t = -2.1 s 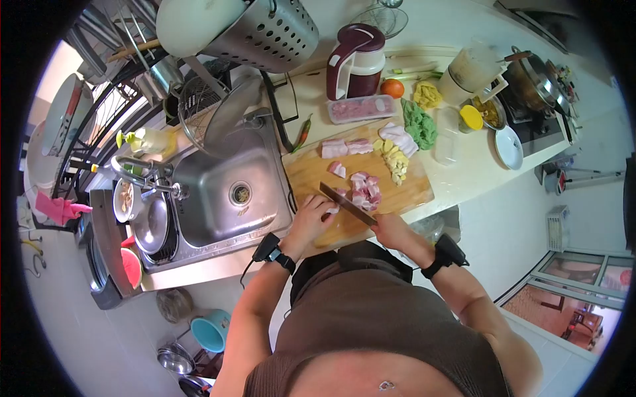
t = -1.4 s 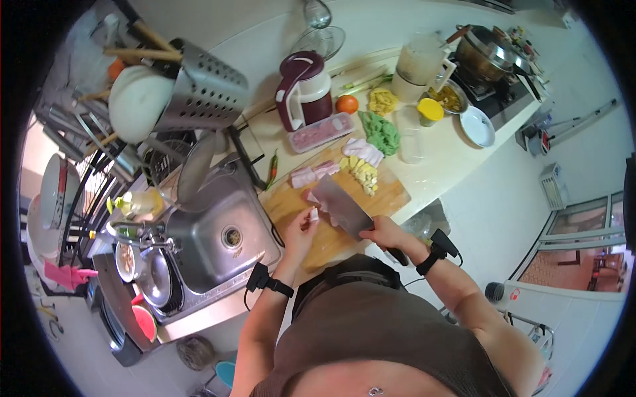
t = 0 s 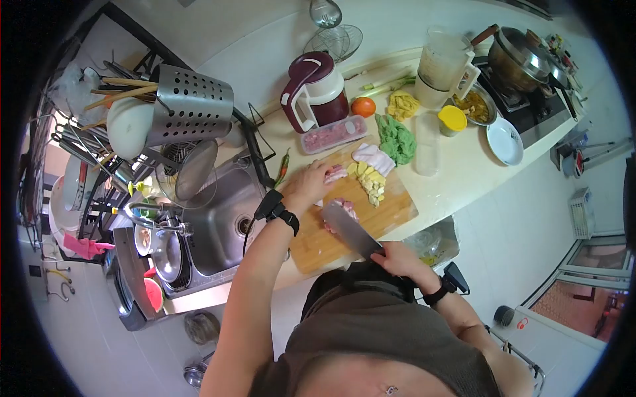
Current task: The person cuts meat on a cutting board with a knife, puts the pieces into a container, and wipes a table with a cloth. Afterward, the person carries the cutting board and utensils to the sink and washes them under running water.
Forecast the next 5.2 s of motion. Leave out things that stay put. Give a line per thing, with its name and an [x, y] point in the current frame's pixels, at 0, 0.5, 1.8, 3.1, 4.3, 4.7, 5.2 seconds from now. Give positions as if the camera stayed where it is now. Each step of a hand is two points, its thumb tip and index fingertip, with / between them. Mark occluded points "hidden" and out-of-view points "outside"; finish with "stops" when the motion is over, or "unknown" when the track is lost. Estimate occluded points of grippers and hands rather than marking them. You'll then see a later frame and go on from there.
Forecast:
steel cleaver with black handle: [353, 232] [353, 233] [332, 219] [304, 219] [306, 235] [304, 228] [313, 237]
strip of pork belly: [335, 174] [337, 167] [308, 233] [307, 226] [301, 240] stops
left hand: [329, 184]/[330, 173] [329, 173]/[327, 165] [300, 231]/[303, 223] [305, 236]/[301, 230] [300, 243]/[295, 239] stops
right hand: [375, 256]/[376, 250] [376, 254]/[378, 248] [348, 243]/[353, 239] [326, 234]/[330, 229] [328, 253]/[330, 248] [322, 249]/[329, 245] [333, 256]/[342, 252]

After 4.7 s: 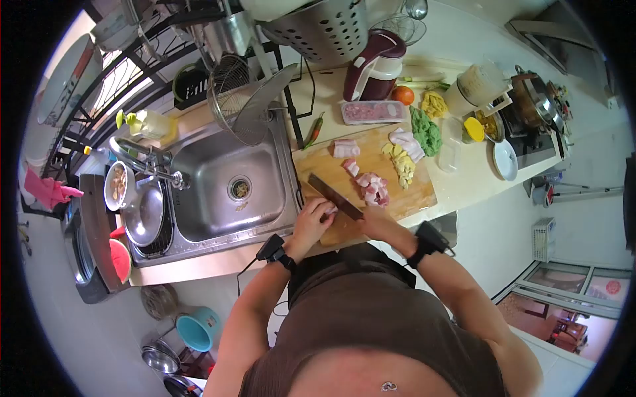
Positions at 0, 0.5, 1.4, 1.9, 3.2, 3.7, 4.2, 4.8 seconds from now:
steel cleaver with black handle: [338, 198] [349, 208] [374, 214] [380, 206] [337, 189] [349, 198] [334, 193] [345, 204]
short block of pork belly: [346, 149] [346, 149] [348, 148] [344, 153] [335, 198] [333, 204] [332, 205] [328, 209]
left hand: [333, 214]/[330, 207] [331, 218]/[330, 212] [352, 151]/[346, 135] [348, 167]/[338, 151] [337, 205]/[340, 196] [336, 206]/[332, 197] [334, 207]/[331, 198] [327, 211]/[327, 203]
right hand: [356, 222]/[362, 218] [371, 230]/[376, 227] [392, 239]/[393, 235] [397, 231]/[398, 229] [358, 214]/[359, 206] [368, 221]/[373, 218] [357, 219]/[360, 213] [368, 229]/[372, 224]

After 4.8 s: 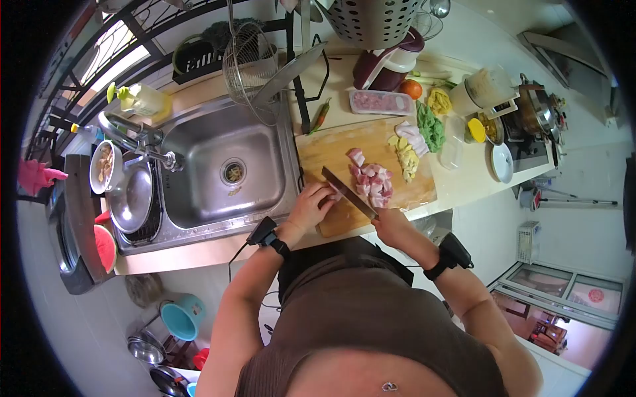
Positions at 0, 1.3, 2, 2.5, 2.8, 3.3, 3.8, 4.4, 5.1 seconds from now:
steel cleaver with black handle: [351, 195] [337, 188] [370, 183] [373, 178] [367, 178] [379, 166] [466, 163] [454, 210] [335, 210]
pale slab of pork skin: [411, 137] [411, 137] [411, 137] [411, 137] [411, 137] [411, 137] [411, 137] [416, 142] [306, 155]
left hand: [332, 201]/[332, 192] [331, 201]/[331, 194] [328, 205]/[329, 201] [317, 165]/[329, 166] [321, 161]/[362, 167] [347, 154]/[370, 155] [385, 157]/[379, 152] [417, 134]/[413, 124] [305, 154]/[297, 151]
right hand: [373, 221]/[377, 217] [357, 216]/[360, 214] [378, 209]/[387, 216] [383, 205]/[395, 210] [374, 206]/[388, 211] [382, 194]/[395, 199] [457, 187]/[458, 194] [452, 235]/[448, 237] [363, 232]/[361, 226]

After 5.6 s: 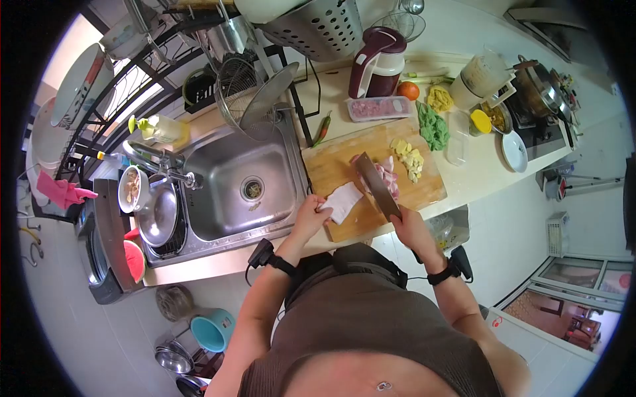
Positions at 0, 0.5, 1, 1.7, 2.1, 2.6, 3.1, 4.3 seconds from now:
steel cleaver with black handle: [379, 189] [358, 194] [345, 183] [346, 185] [341, 177] [353, 200] [348, 195] [350, 202]
left hand: [333, 207]/[325, 200] [337, 204]/[333, 193] [348, 200]/[344, 187] [343, 194]/[339, 187] [344, 195]/[341, 186] [341, 202]/[336, 195] [338, 201]/[334, 195] [337, 208]/[333, 200]
right hand: [391, 217]/[392, 209] [380, 220]/[382, 216] [364, 209]/[368, 204] [368, 210]/[370, 206] [361, 204]/[364, 199] [374, 218]/[379, 214] [368, 216]/[368, 211] [375, 221]/[381, 218]

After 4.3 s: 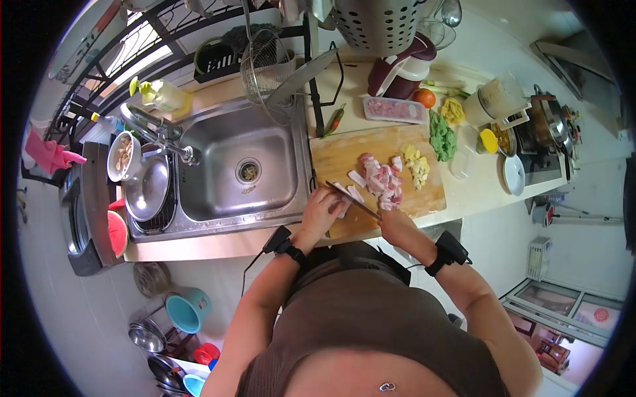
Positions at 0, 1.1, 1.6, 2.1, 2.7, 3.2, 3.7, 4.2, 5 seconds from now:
steel cleaver with black handle: [355, 200] [329, 182] [356, 206] [332, 192] [347, 204] [345, 201] [345, 184] [332, 181] [354, 197]
right hand: [377, 223]/[383, 221] [355, 209]/[355, 204] [379, 230]/[382, 228] [350, 213]/[351, 208] [368, 226]/[366, 217] [369, 233]/[367, 222] [366, 209]/[371, 206] [353, 206]/[356, 203] [375, 222]/[380, 219]

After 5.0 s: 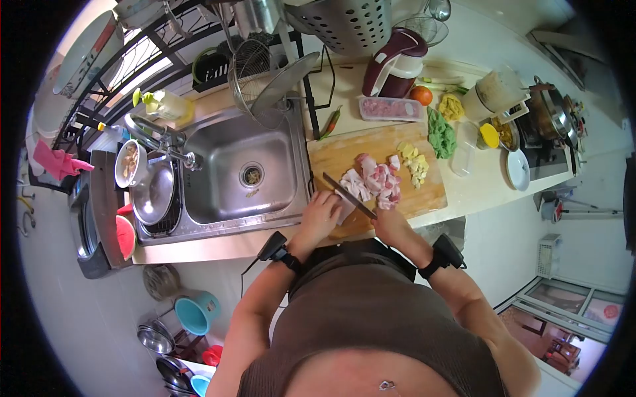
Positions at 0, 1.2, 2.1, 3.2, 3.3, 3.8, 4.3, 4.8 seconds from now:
steel cleaver with black handle: [351, 197] [326, 189] [351, 201] [334, 202] [322, 194] [325, 192] [344, 215] [339, 212]
pale slab of pork skin: [344, 207] [339, 208] [339, 209] [336, 211] [337, 212] [337, 211] [333, 215] [333, 214]
left hand: [340, 208]/[336, 200] [338, 208]/[337, 202] [337, 218]/[336, 209] [334, 216]/[333, 210] [334, 216]/[332, 211] [337, 214]/[335, 208] [331, 223]/[331, 216] [332, 221]/[332, 215]
right hand: [372, 221]/[378, 218] [357, 211]/[355, 204] [372, 225]/[378, 221] [365, 230]/[365, 225] [350, 220]/[349, 216] [348, 213]/[351, 211] [368, 234]/[374, 233] [366, 237]/[366, 234]

